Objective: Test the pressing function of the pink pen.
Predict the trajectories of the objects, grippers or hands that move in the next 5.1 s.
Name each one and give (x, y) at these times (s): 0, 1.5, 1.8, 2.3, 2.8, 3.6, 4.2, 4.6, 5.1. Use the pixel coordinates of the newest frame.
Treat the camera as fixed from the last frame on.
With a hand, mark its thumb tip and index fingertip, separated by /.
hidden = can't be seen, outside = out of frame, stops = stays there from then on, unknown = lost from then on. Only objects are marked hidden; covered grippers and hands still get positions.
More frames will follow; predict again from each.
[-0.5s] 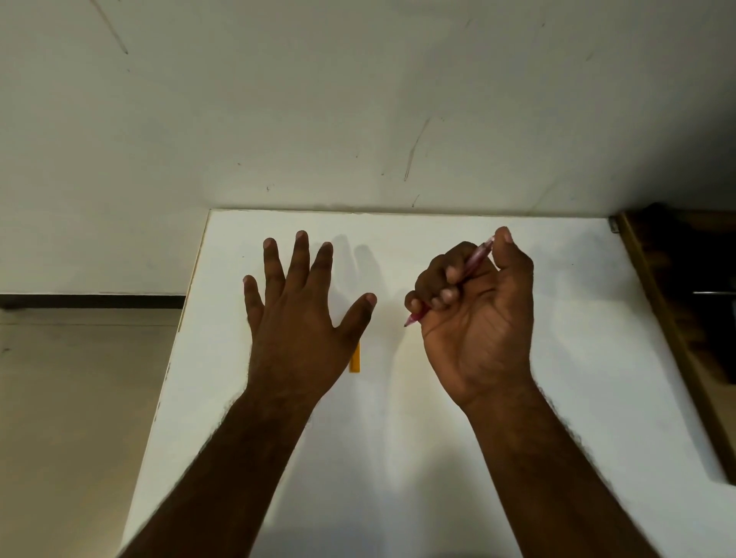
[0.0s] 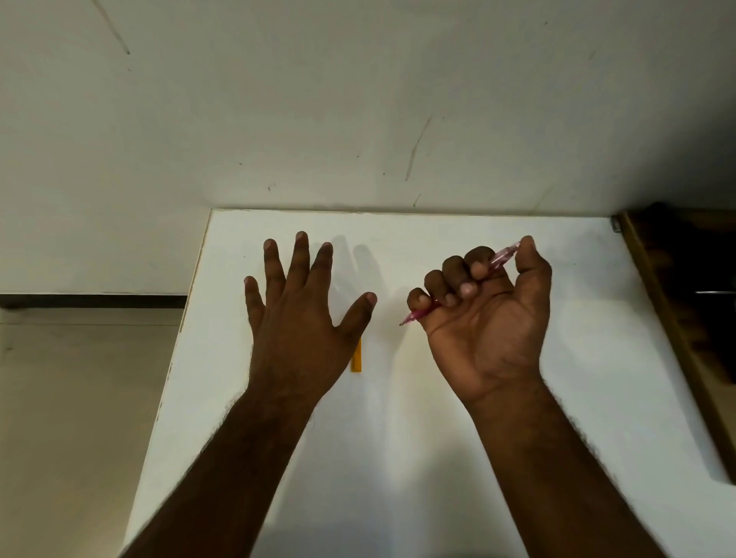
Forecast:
left hand: (368, 289)/(320, 242) (367, 290)/(317, 240) (368, 291)/(320, 240) (367, 291)/(319, 241) (368, 290)/(318, 241) (368, 289)/(320, 240) (369, 290)/(321, 240) (379, 293)/(322, 238) (392, 322)/(327, 237)
right hand: (513, 239)/(473, 278) (520, 255)/(492, 282) (518, 256)/(492, 285) (520, 257)/(490, 283) (517, 255)/(487, 280) (519, 258)/(493, 284) (519, 258)/(492, 283) (520, 258)/(493, 283) (520, 263)/(498, 289)

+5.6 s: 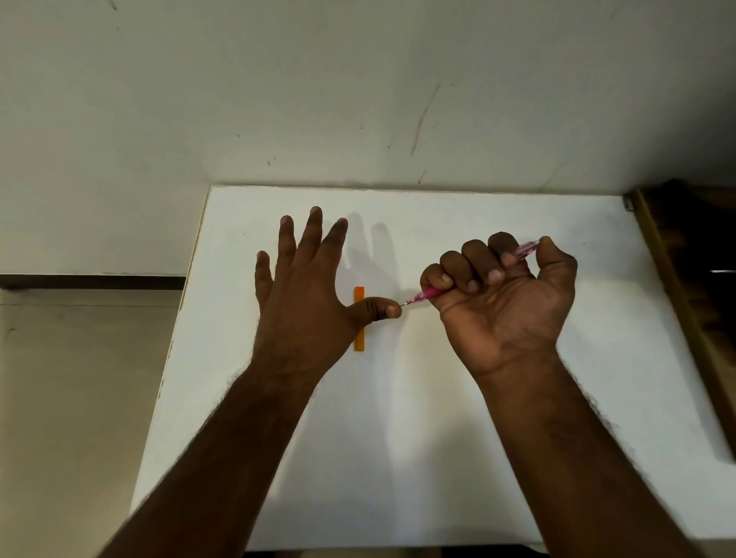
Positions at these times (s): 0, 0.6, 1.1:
pink pen: (471, 274) (468, 268) (415, 316)
left hand: (404, 299)/(337, 216) (371, 288)/(351, 237) (364, 301)/(356, 279)
right hand: (529, 238)/(503, 265) (502, 242)/(481, 242) (402, 280)/(416, 274)

